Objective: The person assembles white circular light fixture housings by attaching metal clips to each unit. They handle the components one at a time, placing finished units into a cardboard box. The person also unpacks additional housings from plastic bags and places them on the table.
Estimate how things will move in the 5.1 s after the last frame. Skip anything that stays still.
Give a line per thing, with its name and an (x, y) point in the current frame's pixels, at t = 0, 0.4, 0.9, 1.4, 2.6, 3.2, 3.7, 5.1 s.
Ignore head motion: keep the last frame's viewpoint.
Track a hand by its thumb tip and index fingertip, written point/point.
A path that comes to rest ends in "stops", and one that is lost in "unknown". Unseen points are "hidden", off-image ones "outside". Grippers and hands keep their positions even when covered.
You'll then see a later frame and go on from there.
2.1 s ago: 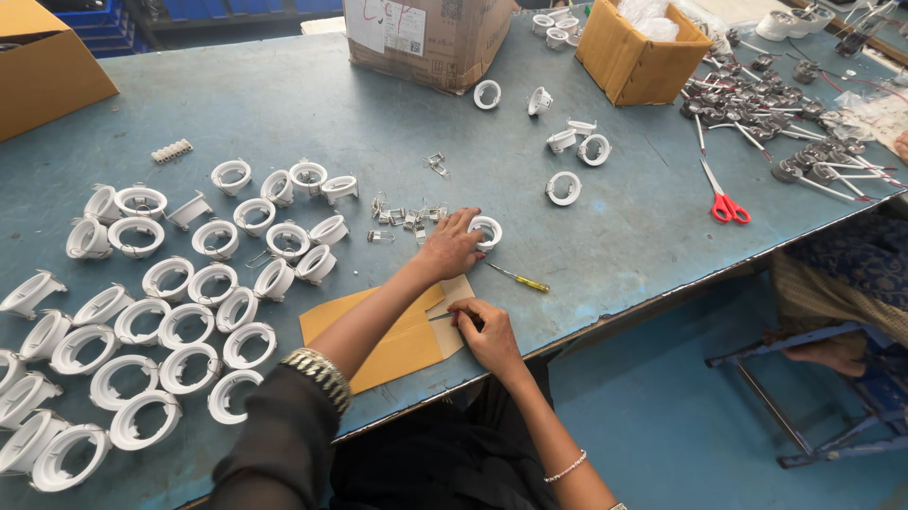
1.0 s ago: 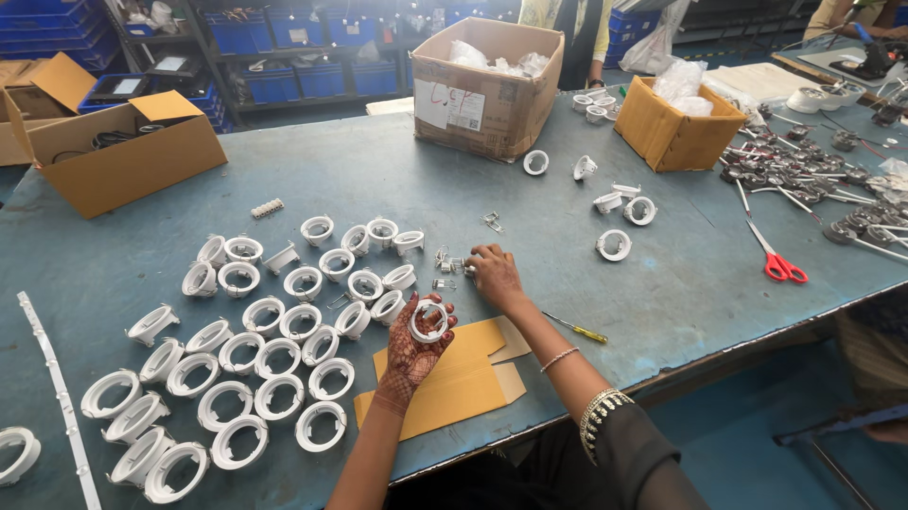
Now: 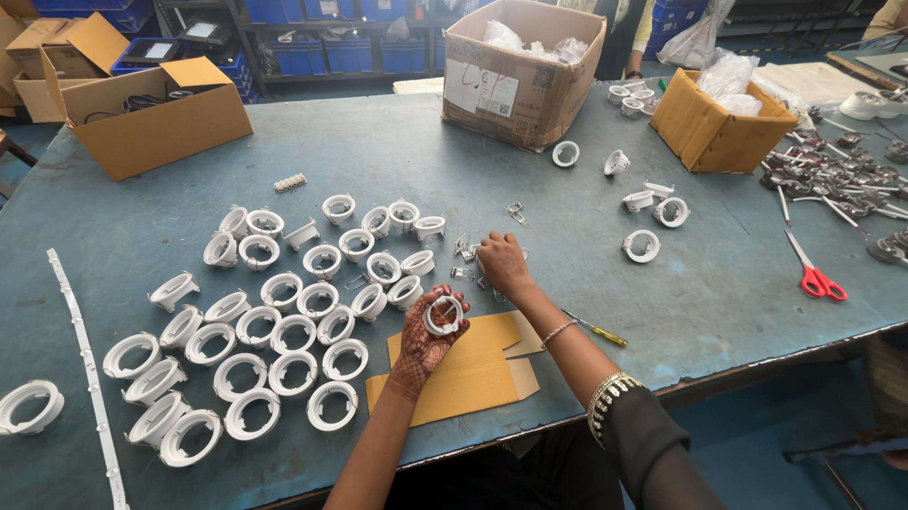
white ring housing: (443, 316) (442, 313) (451, 321) (471, 314) (477, 324) (473, 330) (480, 335) (487, 342)
metal spring clip: hidden (490, 264) (482, 259) (501, 305) hidden (489, 336) (493, 360) (501, 377)
left hand: (436, 293)/(446, 294) (434, 290)/(443, 292) (453, 295)/(457, 295) (481, 306)/(485, 292) (496, 317)/(487, 315) (455, 296)/(486, 316) (472, 320)/(490, 328) (513, 348)/(499, 341)
right hand: (481, 257)/(485, 260) (486, 263)/(487, 257) (493, 267)/(483, 260) (520, 298)/(508, 295) (498, 323)/(489, 322) (508, 340)/(489, 341) (507, 356)/(489, 359) (506, 358)/(497, 362)

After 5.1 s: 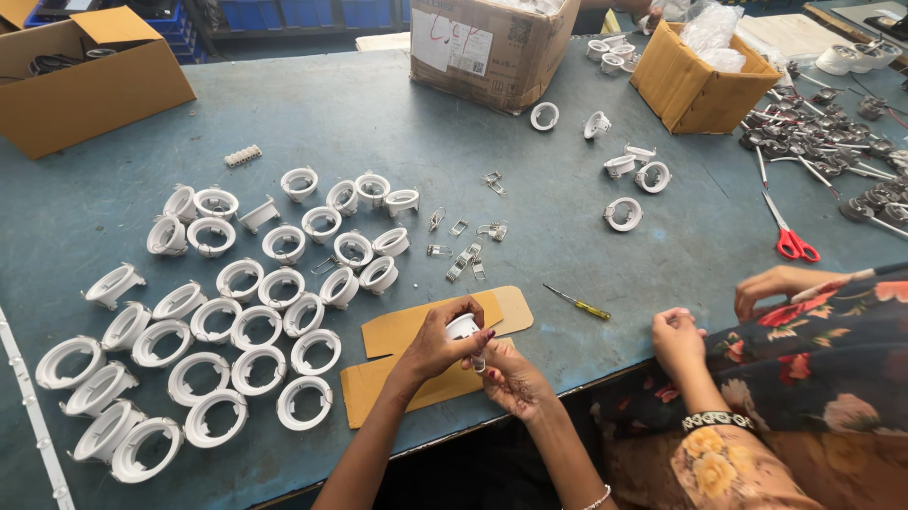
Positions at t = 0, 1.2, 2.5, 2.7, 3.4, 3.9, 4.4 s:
metal spring clip: (478, 363) (472, 319) (478, 314) stops
left hand: (491, 336)/(476, 327) (469, 312)/(482, 331) (468, 310)/(474, 323) (472, 315)/(475, 325) (472, 320)/(469, 316) (475, 322)/(463, 301) (468, 314)/(456, 297)
right hand: (483, 344)/(474, 347) (472, 320)/(467, 314) (477, 326)/(481, 324) (483, 331)/(487, 326) (486, 312)/(489, 311) (485, 318)/(484, 318) (484, 328)/(479, 317)

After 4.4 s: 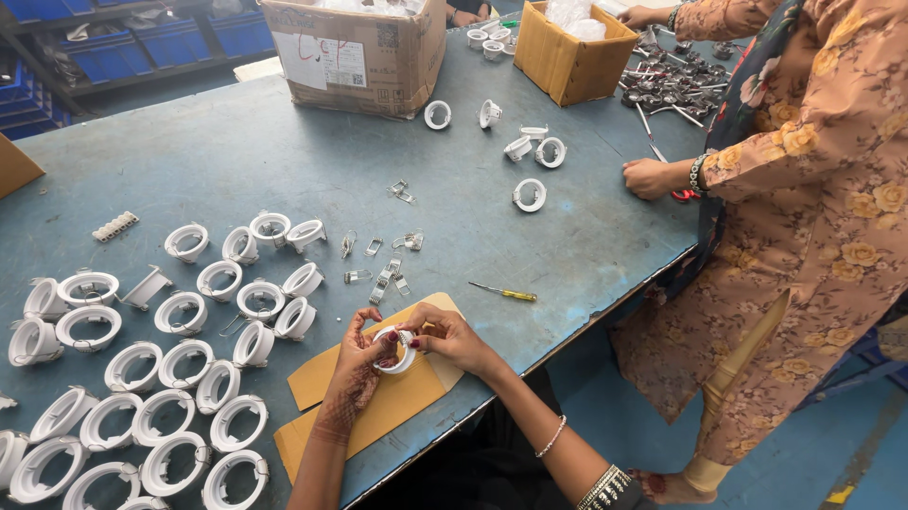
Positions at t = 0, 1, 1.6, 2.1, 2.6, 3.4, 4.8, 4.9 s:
white ring housing: (393, 350) (398, 352) (393, 310) (332, 328) (342, 337) (377, 352) (394, 364) (394, 364)
metal spring clip: (373, 246) (373, 246) (373, 246) (373, 246) (368, 247) (390, 310) (399, 329) (398, 329)
left hand: (393, 333)/(378, 318) (397, 342)/(385, 320) (384, 322)/(378, 293) (316, 319)/(318, 307) (316, 316)/(328, 315) (377, 319)/(382, 319) (387, 321)/(397, 337) (388, 320)/(398, 335)
right hand: (412, 342)/(405, 333) (417, 346)/(407, 336) (413, 314)/(411, 293) (379, 311)/(371, 309) (369, 250)/(366, 240) (402, 314)/(390, 310) (403, 342)/(400, 324) (402, 342)/(399, 322)

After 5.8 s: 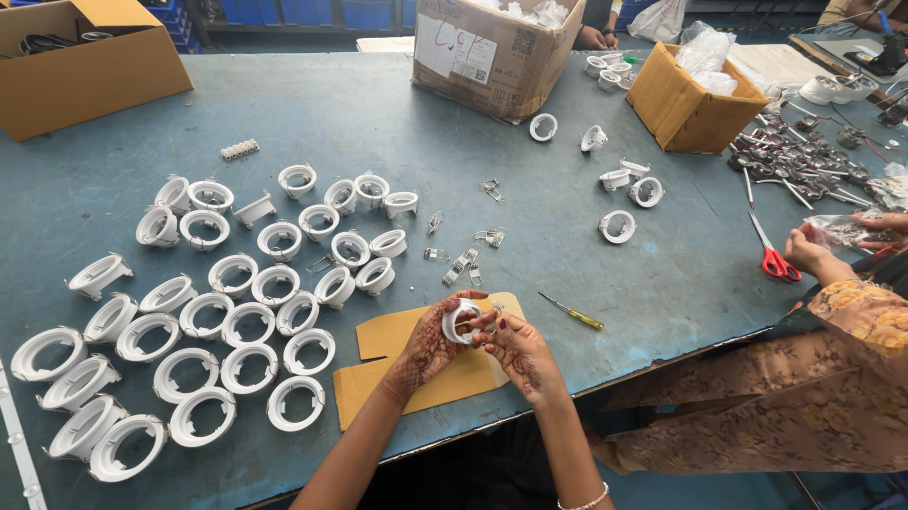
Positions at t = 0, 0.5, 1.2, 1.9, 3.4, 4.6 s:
metal spring clip: (485, 316) (481, 349) (479, 357) (481, 357) (468, 306) (478, 321)
left hand: (458, 295)/(485, 295) (456, 299)/(480, 314) (490, 333)/(485, 330) (494, 331)/(480, 330) (458, 300)/(475, 322) (472, 318)/(472, 327)
right hand: (503, 320)/(486, 320) (493, 343)/(478, 344) (491, 348)/(475, 347) (489, 339)/(479, 345) (471, 310)/(468, 309) (477, 330)/(483, 334)

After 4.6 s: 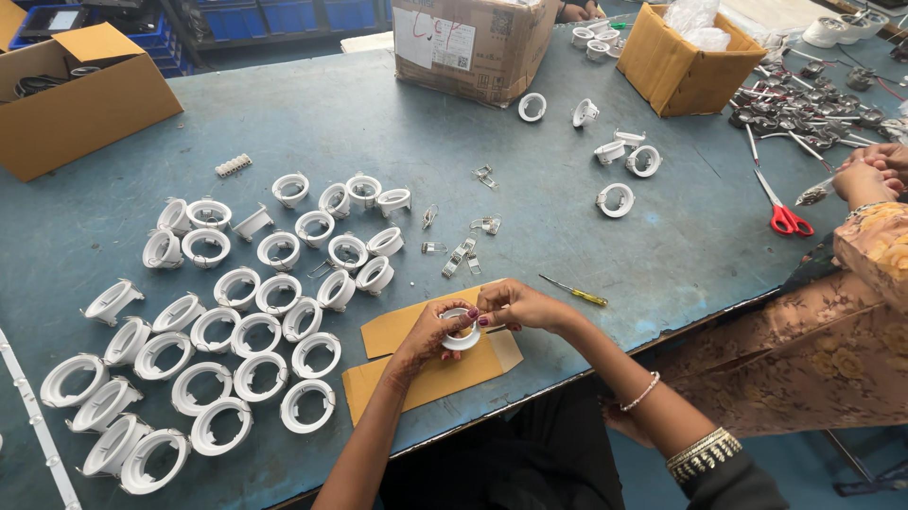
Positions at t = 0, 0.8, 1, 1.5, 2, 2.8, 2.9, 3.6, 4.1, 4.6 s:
white ring housing: (460, 329) (470, 329) (468, 329) (465, 326) (415, 284) (164, 277) (171, 268) stops
left hand: (474, 312)/(476, 320) (478, 322)/(475, 314) (478, 324)/(471, 317) (470, 316)/(463, 308) (396, 278)/(402, 266) (200, 248)/(170, 238) (236, 246)/(203, 231) (492, 228)/(493, 220) (494, 236)/(498, 229) (499, 233)/(503, 228)
right hand: (480, 323)/(487, 326) (491, 313)/(492, 309) (491, 312)/(490, 310) (489, 321)/(479, 310) (471, 313)/(468, 283) (478, 312)/(470, 309) (477, 314)/(468, 312) (522, 254)/(514, 250) (480, 163)/(478, 154) (489, 48)/outside

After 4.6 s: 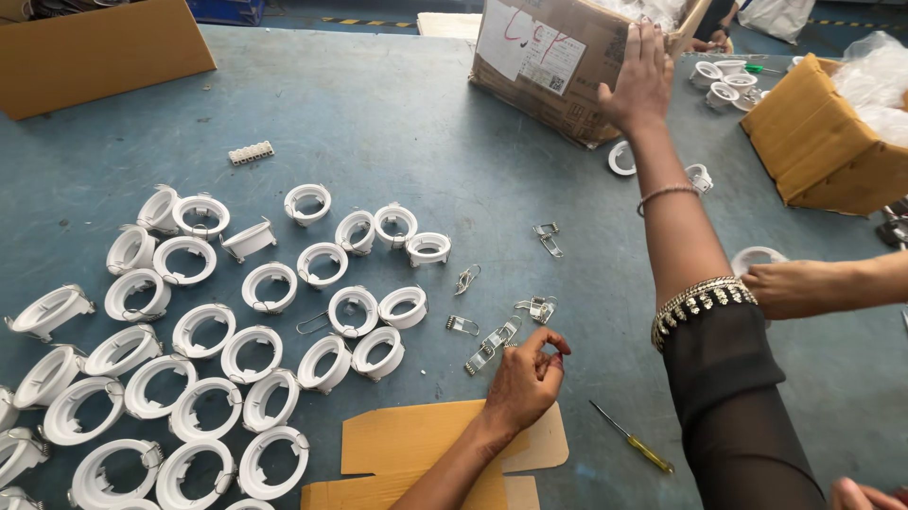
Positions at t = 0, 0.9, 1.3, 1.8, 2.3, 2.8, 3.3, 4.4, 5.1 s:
large printed cardboard box: (582, 60) (611, 67) (621, 108) stops
white ring housing: (623, 159) (623, 159) (623, 159) (631, 228) (679, 219) (659, 240) (627, 273) (354, 183) (354, 183)
white ring housing: (698, 178) (698, 178) (698, 178) (698, 178) (719, 210) (712, 207) (571, 252) (330, 159) (330, 159)
right hand: (602, 86)/(639, 24) (572, 68)/(592, 67) (522, 95)/(542, 92) (628, 235)/(649, 212) (675, 218)/(713, 215) (691, 209)/(711, 215) (599, 264)/(594, 257) (589, 58)/(589, 49) (537, 251)/(550, 233)

